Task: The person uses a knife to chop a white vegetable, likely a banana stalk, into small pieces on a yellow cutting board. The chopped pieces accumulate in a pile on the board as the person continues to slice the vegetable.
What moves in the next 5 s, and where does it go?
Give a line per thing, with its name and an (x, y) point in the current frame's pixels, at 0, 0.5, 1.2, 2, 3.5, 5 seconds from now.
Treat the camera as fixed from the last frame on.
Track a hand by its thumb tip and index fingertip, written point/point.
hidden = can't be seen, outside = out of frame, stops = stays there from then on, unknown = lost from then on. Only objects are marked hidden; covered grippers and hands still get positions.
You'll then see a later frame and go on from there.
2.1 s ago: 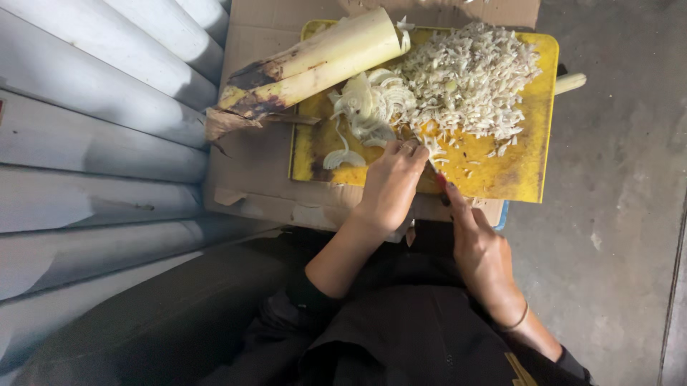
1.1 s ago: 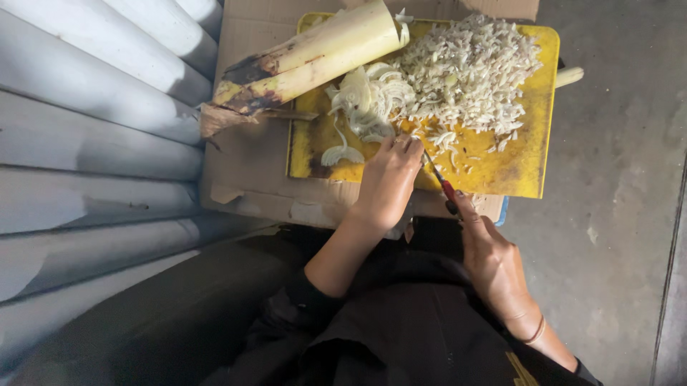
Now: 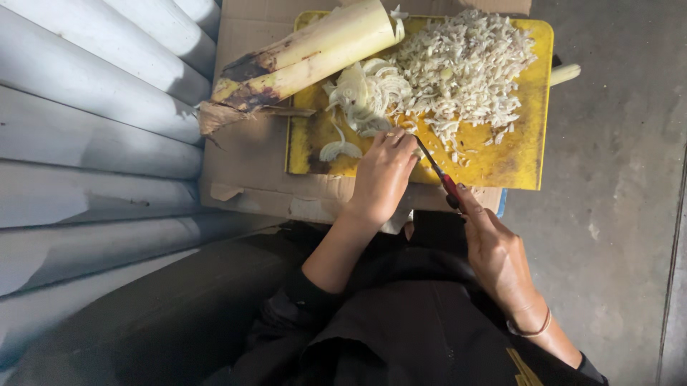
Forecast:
red-handled knife: (443, 178) (433, 168) (448, 178) (427, 167) (457, 163) (460, 165)
bunch of banana stalk slices: (415, 151) (414, 149) (413, 150) (407, 149) (437, 145) (438, 142)
left hand: (414, 158)/(412, 148) (416, 157)/(414, 147) (414, 159)/(411, 152) (411, 156)/(407, 148) (431, 151)/(437, 147) (434, 145)/(434, 146)
right hand: (469, 221)/(466, 187) (456, 210)/(451, 180) (473, 225)/(470, 187) (449, 205)/(444, 176) (474, 203)/(475, 171) (481, 203)/(479, 171)

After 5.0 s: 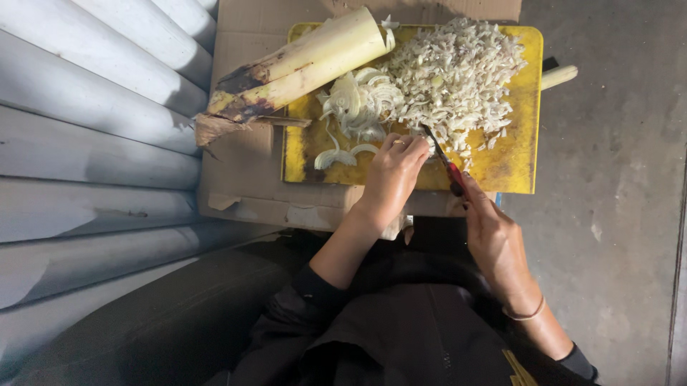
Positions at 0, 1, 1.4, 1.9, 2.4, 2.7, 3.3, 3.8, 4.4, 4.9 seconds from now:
red-handled knife: (450, 168) (447, 168) (462, 174) (468, 169) (455, 177) (448, 180) (458, 178) (449, 177) (458, 173) (455, 174)
left hand: (424, 150)/(424, 151) (422, 150)/(424, 148) (427, 155)/(423, 144) (453, 174)/(425, 142) (416, 155)/(422, 144) (412, 156)/(422, 144) (418, 146)/(421, 138) (416, 148)/(424, 139) (419, 144)/(425, 132) (412, 151)/(423, 140)
right hand: (472, 205)/(468, 173) (464, 210)/(463, 175) (483, 212)/(481, 181) (486, 214)/(487, 179) (477, 221)/(475, 186) (468, 222)/(467, 188) (480, 218)/(478, 184) (470, 218)/(465, 182) (480, 212)/(476, 181) (478, 216)/(476, 182)

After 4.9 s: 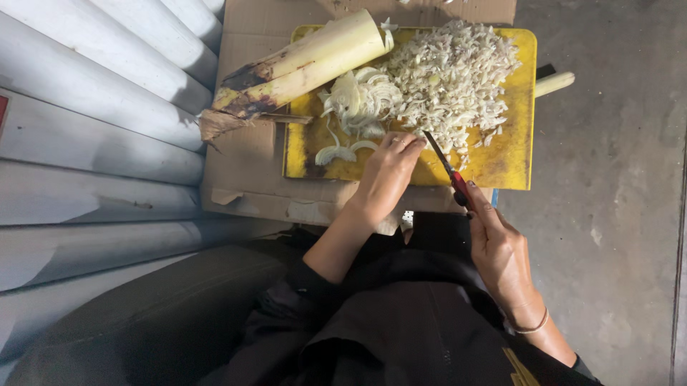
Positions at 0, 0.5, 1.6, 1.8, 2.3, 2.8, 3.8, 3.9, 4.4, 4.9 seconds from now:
red-handled knife: (453, 176) (440, 163) (438, 167) (448, 178) (450, 172) (437, 167) (443, 176) (452, 181) (427, 164) (454, 171)
bunch of banana stalk slices: (422, 143) (422, 142) hidden hidden hidden hidden hidden hidden hidden (394, 153)
left hand: (412, 153)/(423, 143) (419, 145)/(419, 148) (417, 146)/(418, 148) (417, 145)/(416, 149) (415, 148)/(418, 144) (412, 147)/(414, 146) (407, 144)/(407, 133) (404, 145)/(404, 143) (394, 149)/(401, 144) (397, 141)/(391, 138)
right hand: (475, 217)/(474, 184) (459, 200)/(455, 168) (458, 206)/(454, 174) (469, 218)/(466, 188) (470, 211)/(469, 182) (457, 208)/(455, 178) (464, 212)/(460, 183) (474, 216)/(470, 185) (447, 201)/(446, 172) (476, 206)/(473, 177)

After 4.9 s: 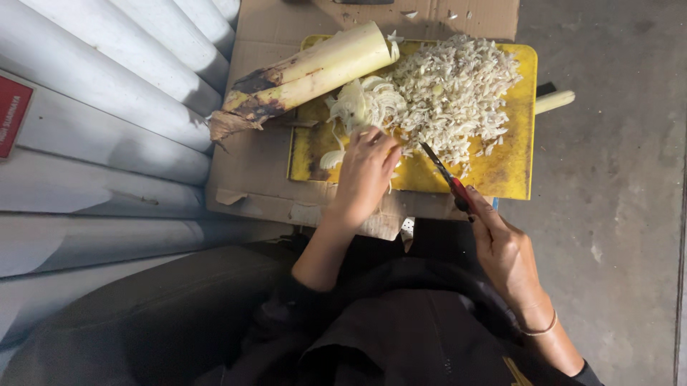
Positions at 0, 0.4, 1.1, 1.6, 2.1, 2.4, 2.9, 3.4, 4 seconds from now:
red-handled knife: (453, 182) (434, 190) (429, 177) (450, 180) (430, 171) (450, 193) (435, 178) (453, 194) (439, 189)
bunch of banana stalk slices: (395, 164) (395, 167) (409, 157) (418, 151) (413, 152) hidden hidden hidden hidden
left hand: (398, 152)/(392, 149) (397, 178)/(401, 160) (412, 161)/(409, 161) (418, 156)/(414, 155) (411, 157)/(410, 160) (412, 151)/(408, 153) (406, 156)/(409, 151) (405, 147)/(406, 148) (406, 150)/(408, 148)
right hand: (475, 217)/(472, 188) (458, 225)/(454, 197) (447, 215)/(446, 185) (471, 220)/(470, 186) (450, 207)/(449, 178) (472, 231)/(469, 200) (454, 213)/(452, 184) (478, 230)/(475, 199) (460, 224)/(458, 193)

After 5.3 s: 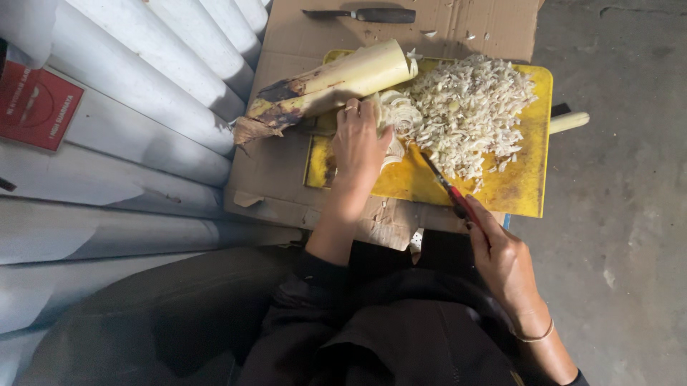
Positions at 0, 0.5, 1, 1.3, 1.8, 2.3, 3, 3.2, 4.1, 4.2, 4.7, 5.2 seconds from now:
red-handled knife: (451, 191) (463, 179) (468, 182) (451, 187) (446, 193) (440, 190) (433, 188) (436, 187) (428, 186) (436, 197) (438, 198) (433, 193)
bunch of banana stalk slices: (372, 114) (369, 117) (417, 164) (414, 169) (416, 170) (419, 173) (416, 174) (417, 175) (408, 171) stops
left hand: (393, 127)/(369, 104) (375, 119)/(374, 98) (406, 181)/(418, 155) (421, 182)/(417, 158) (414, 177)/(420, 162) (412, 179)/(421, 172) (411, 180)/(421, 169) (414, 178)/(416, 175) (412, 179)/(414, 175) stops
right hand: (474, 228)/(472, 198) (485, 215)/(484, 188) (489, 221)/(491, 194) (473, 226)/(473, 197) (468, 232)/(466, 200) (459, 226)/(456, 199) (455, 227)/(450, 197) (456, 225)/(454, 197) (446, 224)/(442, 193) (456, 231)/(451, 202) (464, 236)/(459, 206) (453, 230)/(450, 201)

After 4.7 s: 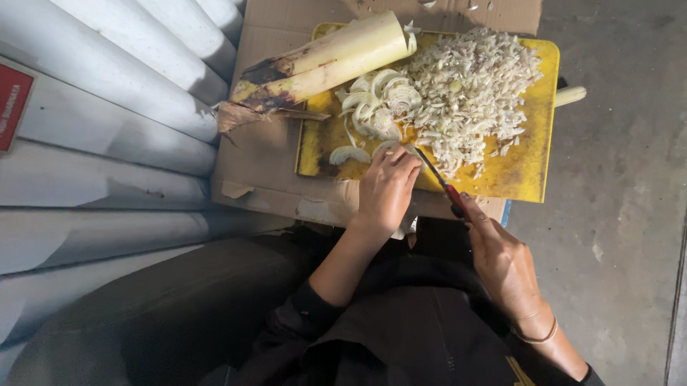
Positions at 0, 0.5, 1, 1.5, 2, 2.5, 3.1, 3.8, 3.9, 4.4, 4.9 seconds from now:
red-handled knife: (447, 188) (440, 183) (462, 181) (446, 171) (466, 184) (442, 168) (452, 187) (462, 184) (464, 181) (443, 171) (468, 190)
bunch of banana stalk slices: (411, 158) (415, 160) (430, 154) (426, 155) (431, 157) (424, 157) stops
left hand: (416, 169)/(419, 165) (416, 170)/(416, 165) (430, 166)/(432, 161) (432, 165)/(434, 160) (429, 168)/(430, 162) (430, 165)/(430, 162) (424, 166)/(426, 161) (429, 162)/(431, 157) (426, 163)/(431, 157) (422, 163)/(427, 159) (423, 156)/(419, 155)
right hand: (474, 227)/(470, 197) (462, 221)/(459, 192) (485, 222)/(483, 189) (463, 209)/(462, 177) (488, 225)/(486, 192) (461, 208)/(458, 175) (474, 226)/(471, 193) (481, 218)/(478, 188) (483, 219)/(481, 187) (462, 208)/(461, 178) (491, 227)/(487, 193)

